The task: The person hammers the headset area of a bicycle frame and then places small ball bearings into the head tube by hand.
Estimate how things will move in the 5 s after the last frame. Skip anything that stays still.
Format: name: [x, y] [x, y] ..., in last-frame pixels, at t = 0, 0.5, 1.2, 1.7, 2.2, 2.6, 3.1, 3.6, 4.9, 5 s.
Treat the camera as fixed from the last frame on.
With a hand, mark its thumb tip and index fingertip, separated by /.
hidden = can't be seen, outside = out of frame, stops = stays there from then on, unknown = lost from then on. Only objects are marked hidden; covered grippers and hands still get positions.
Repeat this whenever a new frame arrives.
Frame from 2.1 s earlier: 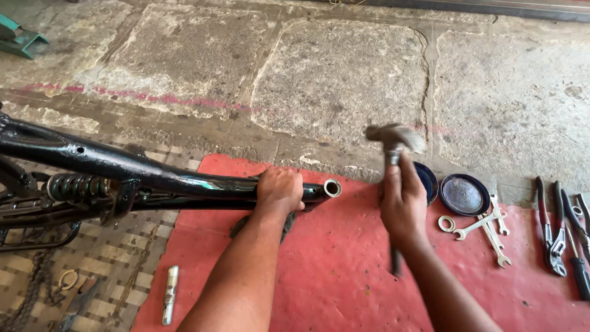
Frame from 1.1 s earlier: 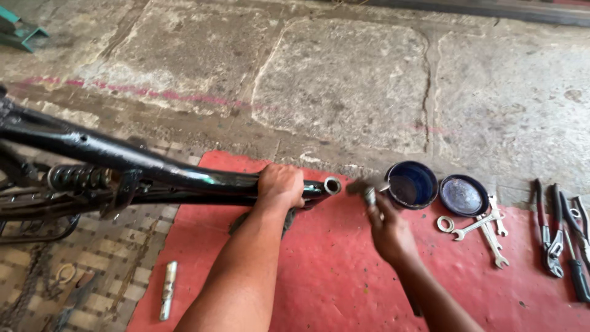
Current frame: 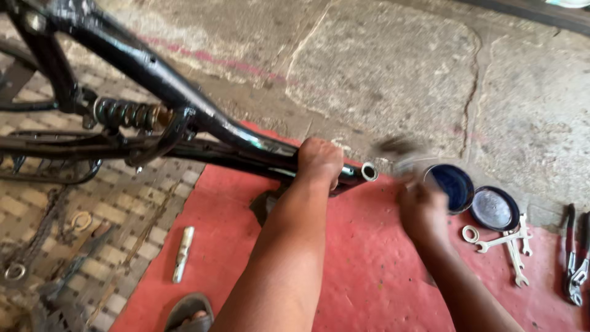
steel claw hammer: [410, 183] [423, 172] [414, 215] [408, 179] [411, 220] [434, 254] stops
left hand: [323, 185]/[325, 176] [328, 187]/[326, 172] [333, 187]/[330, 169] [332, 188]/[329, 171] [346, 193]/[340, 168] [358, 195]/[353, 162] [156, 179]/[129, 117] unknown
right hand: [405, 177]/[404, 166] [415, 159]/[416, 151] [407, 211]/[410, 198] [399, 172]/[404, 161] [415, 219]/[420, 211] [412, 168]/[419, 151] outside unknown

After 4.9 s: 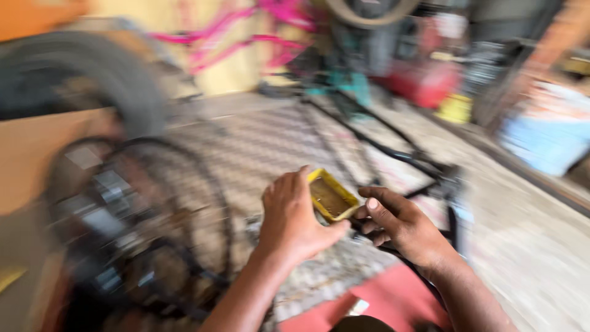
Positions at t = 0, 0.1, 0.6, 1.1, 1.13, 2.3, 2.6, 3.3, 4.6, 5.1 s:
small yellow plastic box: [330, 196] [416, 209] outside outside outside outside outside outside outside outside
handful of small steel ball bearings: hidden [409, 224] outside outside outside outside outside outside outside hidden
left hand: [344, 222]/[309, 166] [422, 242]/[391, 175] outside outside outside outside outside outside [546, 268]/outside [553, 283]/outside
right hand: [373, 201]/[360, 196] [444, 213]/[420, 209] outside outside outside outside outside outside outside outside

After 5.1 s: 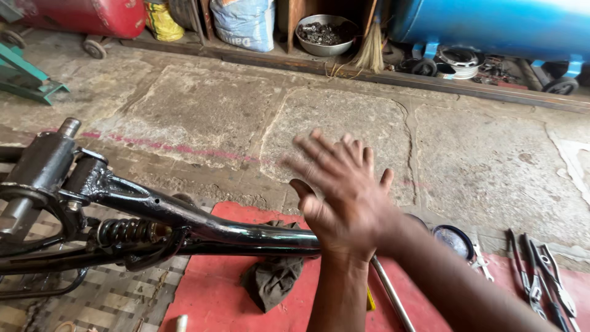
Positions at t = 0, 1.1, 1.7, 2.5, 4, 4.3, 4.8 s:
handful of small steel ball bearings: hidden [341, 198] [336, 197] [326, 209] [327, 207] [327, 209] [328, 212]
left hand: [281, 194]/[314, 140] [264, 183]/[327, 127] [259, 181]/[323, 125] [280, 177]/[332, 155] [260, 191]/[305, 149] [263, 192]/[309, 150] [262, 194]/[310, 152]
right hand: [307, 211]/[284, 157] [377, 158]/[365, 158] [369, 173]/[359, 168] [339, 209]/[321, 193] [335, 202]/[323, 192] [335, 207]/[329, 195] [342, 198]/[333, 193]

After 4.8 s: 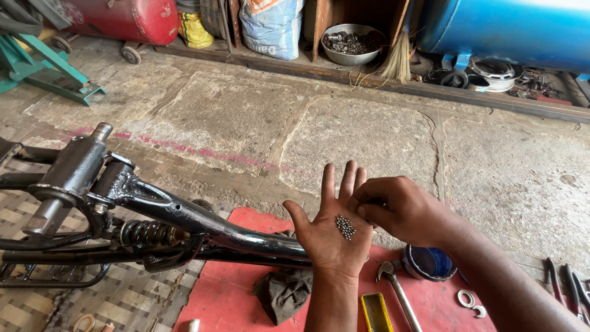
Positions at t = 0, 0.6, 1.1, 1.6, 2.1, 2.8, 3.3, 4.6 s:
left hand: [278, 204]/[330, 162] [277, 206]/[322, 159] [277, 207]/[324, 162] [276, 203]/[330, 152] [277, 205]/[323, 153] [276, 206]/[321, 155] [274, 206]/[319, 154] [278, 203]/[324, 153]
right hand: [362, 214]/[352, 207] [357, 225]/[351, 211] [351, 223]/[352, 218] [401, 195]/[407, 206] [404, 205]/[395, 203] [369, 222]/[355, 207] [359, 230]/[356, 212] [389, 277]/[394, 276]

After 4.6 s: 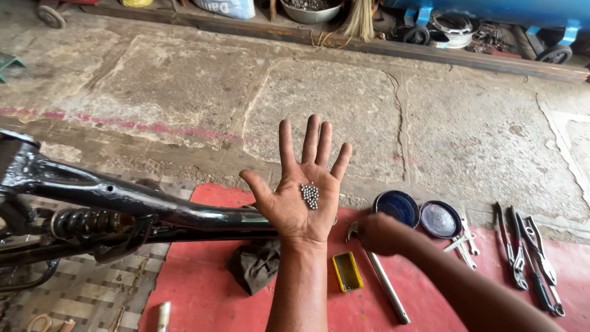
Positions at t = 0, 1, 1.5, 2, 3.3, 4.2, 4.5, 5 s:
handful of small steel ball bearings: [310, 196] [314, 196] [319, 201] [310, 207] [301, 223] [303, 221] stops
left hand: [235, 174]/[284, 116] [238, 175]/[286, 115] [246, 177]/[295, 126] [244, 183]/[288, 136] [251, 197]/[296, 165] [253, 195]/[301, 166] [248, 196]/[294, 163] [250, 193]/[296, 163]
right hand: [359, 238]/[364, 236] [347, 160]/[342, 153] [328, 201]/[314, 186] [344, 158]/[340, 160] [344, 193]/[343, 189] [320, 202]/[316, 200] [344, 208]/[343, 206] [336, 216]/[335, 216]

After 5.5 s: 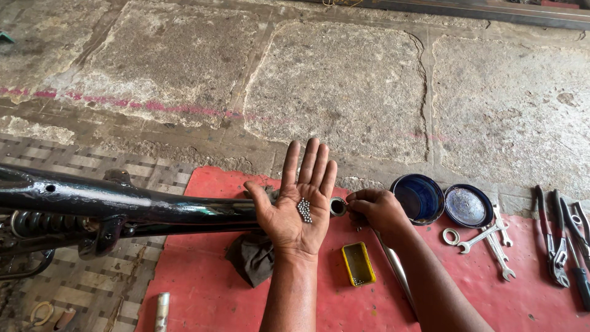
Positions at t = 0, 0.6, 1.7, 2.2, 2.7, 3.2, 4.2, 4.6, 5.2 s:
handful of small steel ball bearings: [304, 210] [305, 211] [311, 226] [317, 249] [310, 210] [313, 212] [318, 209] [322, 206] [302, 216]
left hand: [240, 184]/[297, 142] [240, 184]/[298, 141] [236, 195]/[300, 143] [246, 209]/[308, 164] [258, 174]/[317, 150] [259, 184]/[317, 158] [263, 180]/[317, 146] [271, 178]/[324, 150] [249, 194]/[301, 163]
right hand: [352, 202]/[348, 200] [346, 200]/[346, 205] [322, 226]/[309, 206] [358, 210]/[356, 202] [358, 214]/[357, 215] [350, 206]/[349, 206] [326, 212]/[316, 192] [330, 200]/[329, 190] [347, 200]/[346, 199]

